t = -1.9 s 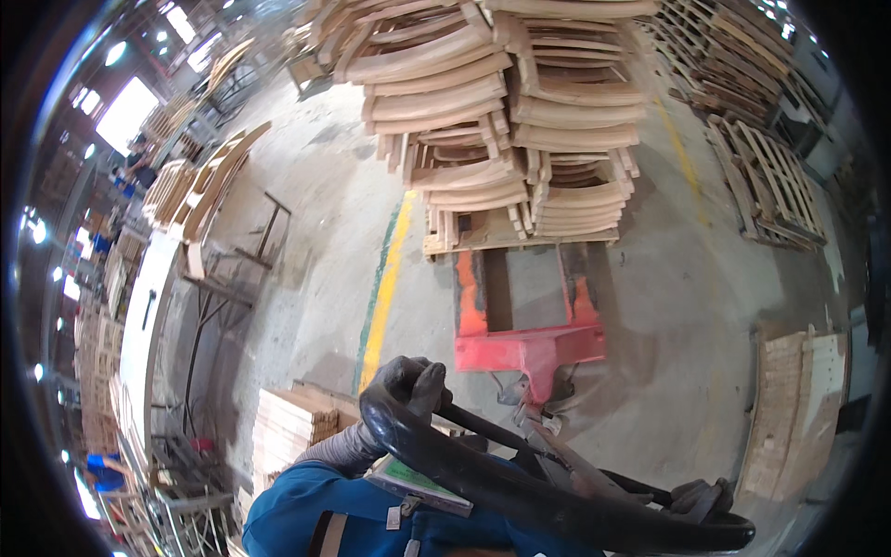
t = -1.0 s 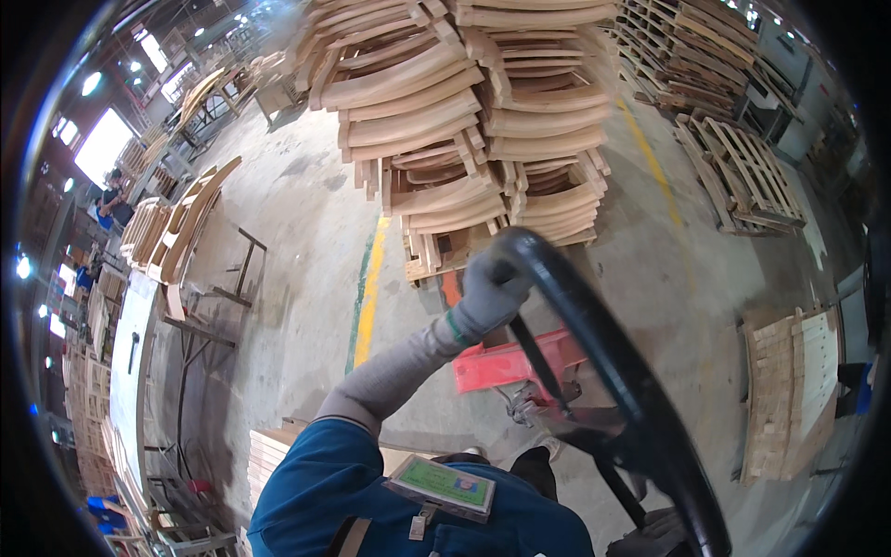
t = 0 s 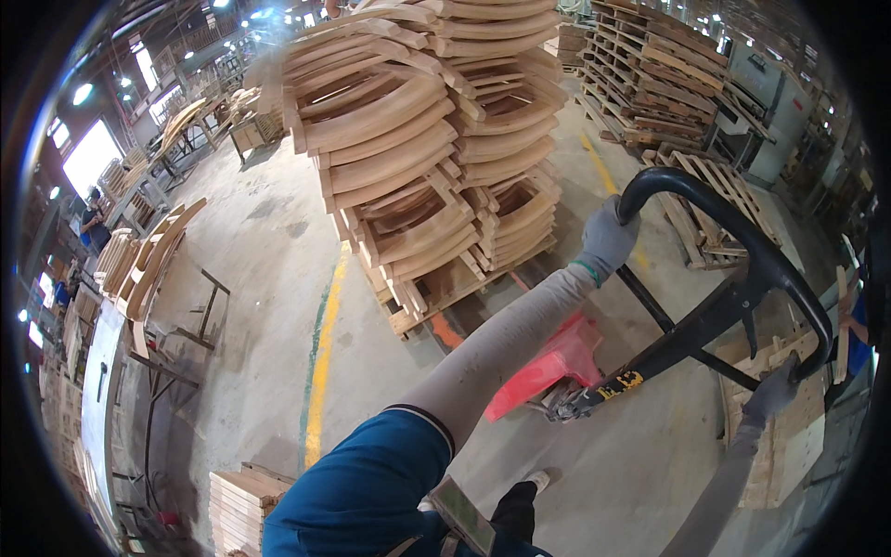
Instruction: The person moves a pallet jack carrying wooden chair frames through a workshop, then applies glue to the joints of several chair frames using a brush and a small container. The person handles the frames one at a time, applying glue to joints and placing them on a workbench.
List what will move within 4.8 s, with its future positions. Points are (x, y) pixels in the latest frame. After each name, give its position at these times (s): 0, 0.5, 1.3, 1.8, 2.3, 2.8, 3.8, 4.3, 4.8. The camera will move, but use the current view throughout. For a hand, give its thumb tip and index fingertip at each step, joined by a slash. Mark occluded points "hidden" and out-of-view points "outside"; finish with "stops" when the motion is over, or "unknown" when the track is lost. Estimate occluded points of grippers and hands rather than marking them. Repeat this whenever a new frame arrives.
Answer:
red pallet jack with black handle: (554, 365) (635, 322) (692, 245) (716, 271) (723, 247) (705, 202) (682, 154) (656, 111) (648, 96)
pallet stacked with wooden chair frames: (443, 160) (522, 158) (598, 140) (644, 181) (672, 176) (656, 147) (664, 122) (646, 84) (642, 68)
left hand: (640, 209)/(630, 205) (686, 181)/(676, 181) (704, 134)/(699, 137) (732, 163)/(728, 163) (723, 150)/(717, 153) (696, 127)/(693, 130) (666, 102)/(663, 102) (663, 105)/(663, 102) (657, 100)/(660, 103)
right hand: (797, 353)/(789, 356) (796, 283)/(798, 287) (789, 194)/(787, 202) (791, 201)/(792, 206) (768, 176)/(765, 179) (732, 135)/(728, 137) (673, 94)/(669, 93) (630, 74)/(627, 75) (624, 72)/(622, 71)

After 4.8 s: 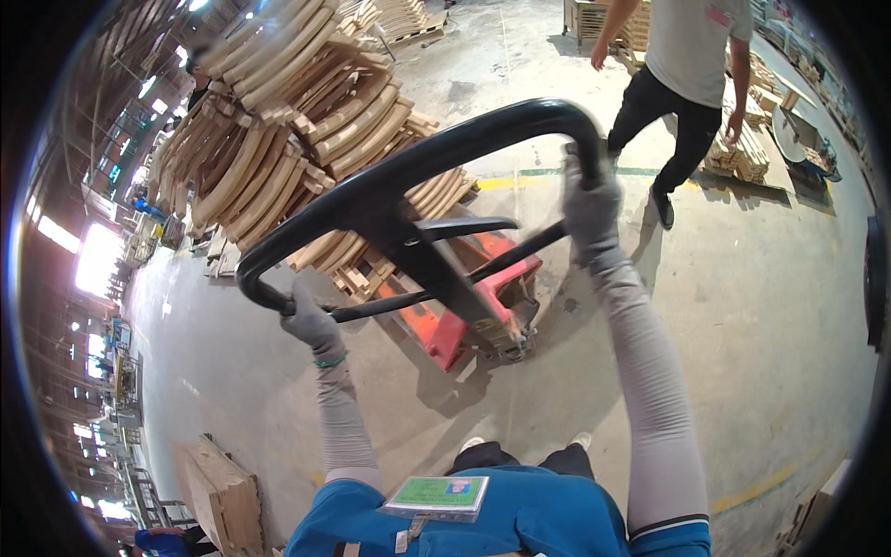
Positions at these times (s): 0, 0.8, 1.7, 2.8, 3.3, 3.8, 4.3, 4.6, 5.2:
red pallet jack with black handle: (480, 304) (505, 287) (494, 223) (469, 211) (457, 207) (453, 202) (461, 196) stops
pallet stacked with wooden chair frames: (309, 160) (438, 96) (444, 45) (369, 46) (366, 46) (370, 39) (379, 52) (371, 55) (347, 50)
left hand: (298, 275)/(302, 294) (335, 186)/(336, 184) (360, 165)/(366, 171) (349, 138)/(355, 142) (351, 140)/(355, 149) (358, 124)/(368, 130) (366, 120)/(375, 128) (374, 112)/(383, 118) (377, 117)/(385, 117)
right hand: (573, 158)/(578, 149) (592, 177)/(601, 142) (529, 75)/(528, 55) (483, 52)/(480, 43) (452, 52)/(449, 47) (437, 41)/(430, 33) (438, 38)/(432, 37) (443, 34)/(436, 34) (448, 43)/(441, 41)

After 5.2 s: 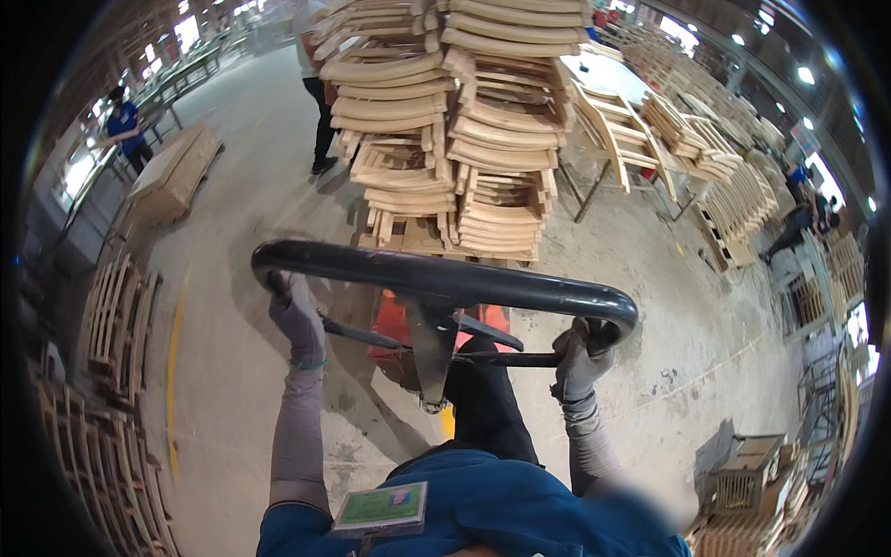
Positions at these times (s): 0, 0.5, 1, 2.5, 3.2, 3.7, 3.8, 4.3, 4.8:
pallet stacked with wooden chair frames: (452, 125) (437, 105) stops
left hand: (290, 274)/(296, 286) (292, 271)/(296, 285) (289, 275)/(291, 285) (282, 285)/(288, 301) (500, 428)/(499, 441) (599, 366)/(594, 365) (592, 373)/(584, 372) (664, 229)/(656, 233) (667, 213)/(647, 200)
right hand: (575, 327)/(581, 310) (577, 329)/(584, 313) (580, 328)/(585, 315) (556, 385)/(568, 369) (657, 502)/(656, 507) (679, 403)/(676, 405) (673, 391)/(670, 394) (725, 354)/(723, 354) (718, 266)/(717, 269)

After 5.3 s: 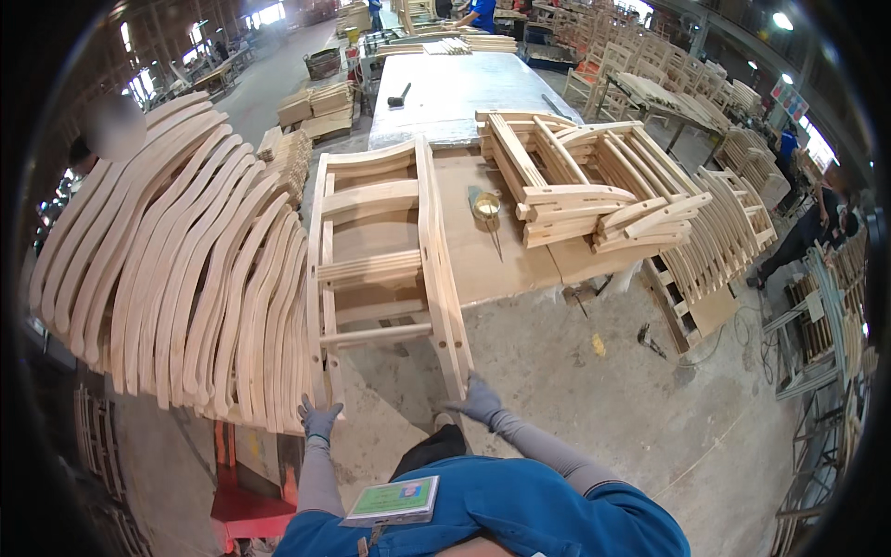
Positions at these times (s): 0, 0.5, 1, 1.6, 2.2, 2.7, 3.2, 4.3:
small glue cup with flat metal tab: (486, 207) (486, 207) (486, 207) (486, 207) (486, 207) (481, 226) (461, 221) (601, 187)
thin wooden glue brush: (497, 245) (497, 245) (497, 245) (510, 254) (523, 178) (623, 146) (648, 152) (639, 149)
left hand: (345, 407)/(301, 389) (347, 389)/(315, 389) (447, 303)/(440, 302) (525, 251)/(506, 258) (530, 184)/(534, 197) (473, 188)/(461, 186) (459, 212)/(457, 208) (589, 158)/(596, 157)
right hand: (448, 404)/(474, 373) (450, 395)/(466, 366) (575, 335)/(568, 331) (628, 245)/(619, 238) (536, 185)/(520, 172) (624, 153)/(620, 148) (648, 152)/(649, 150) (643, 144)/(641, 143)

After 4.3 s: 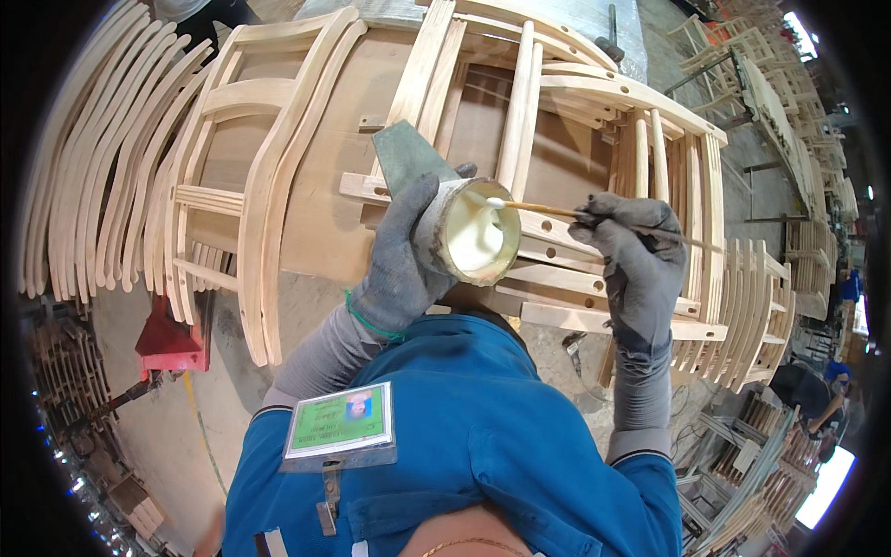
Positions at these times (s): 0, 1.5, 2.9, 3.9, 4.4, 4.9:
small glue cup with flat metal tab: (468, 230) (396, 212) (432, 149) (387, 138) (398, 121) (391, 126)
thin wooden glue brush: (601, 220) (591, 211) (612, 31) (602, 24) (513, 47) (458, 72)
left hand: (424, 182)/(474, 176) (351, 169)/(415, 158) (405, 84)/(449, 91) (348, 75)/(395, 76) (330, 79)/(377, 68) (324, 86)/(372, 73)
right hand: (608, 228)/(611, 217) (570, 212)/(573, 210) (626, 21)/(621, 26) (588, 17)/(591, 23) (479, 60)/(478, 40) (471, 54)/(462, 57)

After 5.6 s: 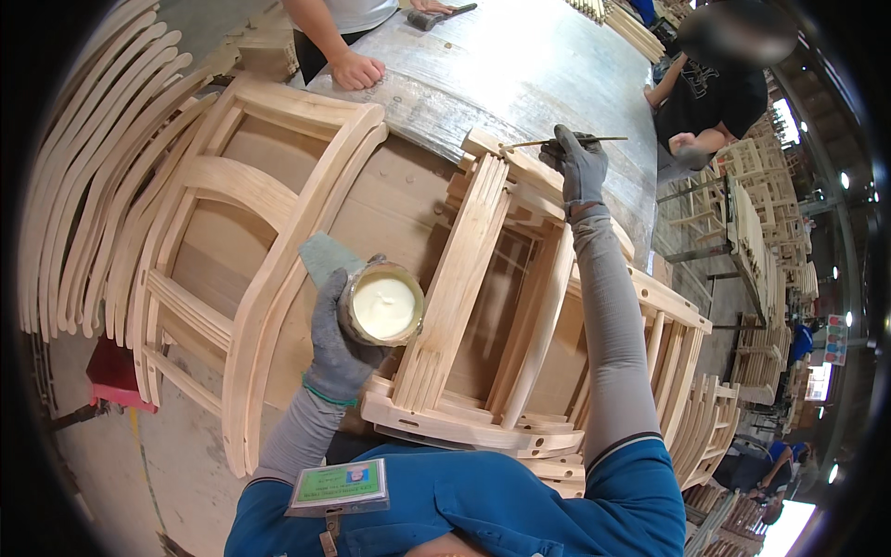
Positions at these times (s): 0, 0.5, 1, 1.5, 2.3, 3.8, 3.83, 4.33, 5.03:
small glue cup with flat metal tab: (381, 304) (380, 302) (374, 312) (407, 370) (367, 453) (294, 443) (295, 441) (332, 461) (335, 355)
thin wooden glue brush: (562, 141) (539, 117) (561, 136) (562, 428) (477, 443) (439, 444) (444, 445) (438, 529) (383, 492)
left hand: (333, 276)/(382, 261) (331, 275)/(379, 260) (319, 284)/(370, 261) (343, 343)/(391, 310) (314, 429)/(363, 412) (244, 431)/(278, 407) (244, 429)/(280, 405) (283, 436)/(326, 422) (320, 325)/(332, 325)
right hand: (561, 126)/(562, 133) (524, 117)/(532, 120) (545, 128)/(547, 130) (541, 428)/(555, 412) (510, 446)/(500, 434) (412, 444)/(430, 441) (411, 444)/(427, 439) (415, 527)/(433, 521) (379, 497)/(366, 491)

